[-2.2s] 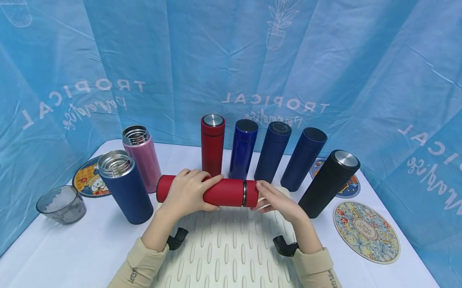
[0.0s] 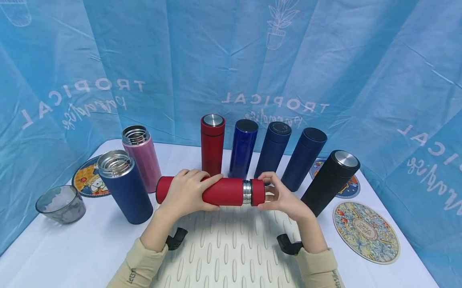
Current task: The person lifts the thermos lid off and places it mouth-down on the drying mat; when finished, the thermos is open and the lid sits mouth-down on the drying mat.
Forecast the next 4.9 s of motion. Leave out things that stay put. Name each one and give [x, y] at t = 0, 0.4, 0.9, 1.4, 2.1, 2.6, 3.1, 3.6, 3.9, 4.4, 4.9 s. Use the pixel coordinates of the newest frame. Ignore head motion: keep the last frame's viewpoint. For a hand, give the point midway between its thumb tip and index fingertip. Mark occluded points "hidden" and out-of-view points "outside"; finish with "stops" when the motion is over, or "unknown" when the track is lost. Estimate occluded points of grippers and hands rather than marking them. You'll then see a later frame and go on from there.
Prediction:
red thermos body: [203, 191] [202, 187] [198, 166] [188, 152] [183, 156] [178, 150] stops
red thermos lid: [258, 192] [263, 189] [261, 191] [259, 191] [258, 191] [257, 192] [254, 191] [239, 191] [234, 195] stops
left hand: [216, 191] [213, 186] [202, 164] [187, 149] [182, 152] [173, 145] stops
right hand: [253, 191] [258, 189] [257, 189] [254, 190] [254, 191] [253, 191] [250, 190] [231, 189] [227, 193] [225, 196] [232, 190]

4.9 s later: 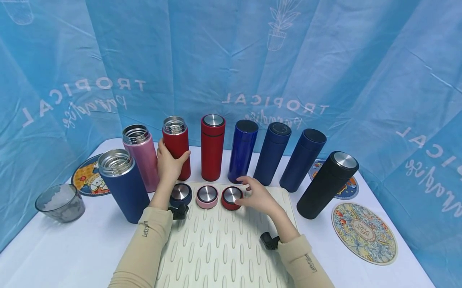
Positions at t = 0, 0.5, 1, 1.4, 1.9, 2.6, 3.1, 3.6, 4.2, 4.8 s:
red thermos body: [212, 156] [212, 156] [212, 156] [212, 156] [212, 156] [212, 156] [212, 156] [212, 156] [211, 159] [203, 162]
red thermos lid: [213, 124] [213, 124] [213, 124] [213, 124] [213, 124] [213, 124] [213, 124] [212, 125] [210, 130] [202, 140]
right hand: [231, 190] [250, 183] [267, 186] [272, 187] stops

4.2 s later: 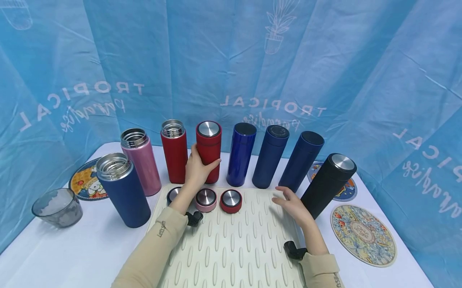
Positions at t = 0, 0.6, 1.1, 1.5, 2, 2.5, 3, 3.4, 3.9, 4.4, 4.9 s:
red thermos body: [209, 162] [200, 165] [197, 168] [201, 172] [203, 178] [203, 183] [205, 187] stops
red thermos lid: [209, 133] [200, 142] [207, 151] [228, 162] [244, 177] [253, 185] [254, 188] [254, 190] stops
left hand: [204, 150] [197, 155] [198, 161] [206, 168] [213, 177] [216, 183] [220, 189] stops
right hand: [269, 192] [269, 192] [269, 192] [267, 187] [260, 171] [252, 174] [248, 179] [247, 181] [246, 185] [244, 191] [249, 182]

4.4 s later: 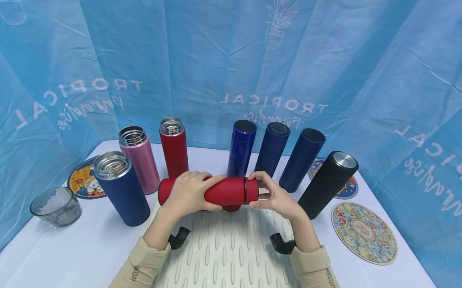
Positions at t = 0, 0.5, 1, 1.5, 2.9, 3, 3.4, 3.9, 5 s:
right hand: [244, 189] [249, 180] [248, 184] [248, 187] [248, 189] [248, 190] [250, 181] [249, 186] [249, 186]

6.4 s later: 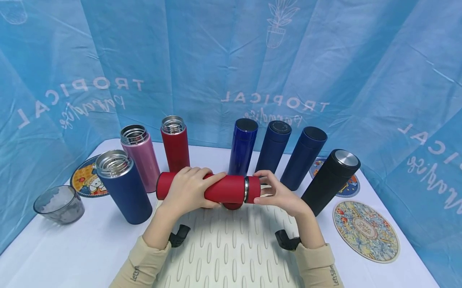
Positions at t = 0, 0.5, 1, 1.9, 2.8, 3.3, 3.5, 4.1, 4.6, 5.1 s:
red thermos body: [203, 188] [203, 187] [203, 187] [205, 173] [209, 157] [210, 156] [210, 152] stops
right hand: [249, 186] [250, 179] [251, 181] [257, 181] [256, 182] [256, 182] [256, 182] [255, 180] [252, 186] [250, 192]

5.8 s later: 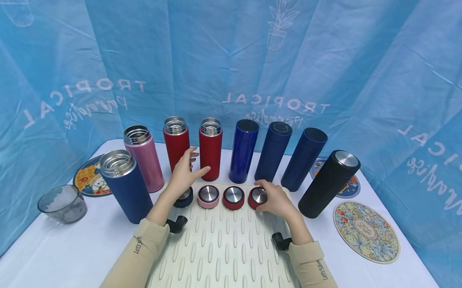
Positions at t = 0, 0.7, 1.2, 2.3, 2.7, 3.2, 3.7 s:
left hand: [198, 157] [190, 178] [186, 183] [187, 185] unknown
right hand: [250, 195] [250, 196] [250, 196] [243, 149] [239, 147] [237, 146] [244, 148]

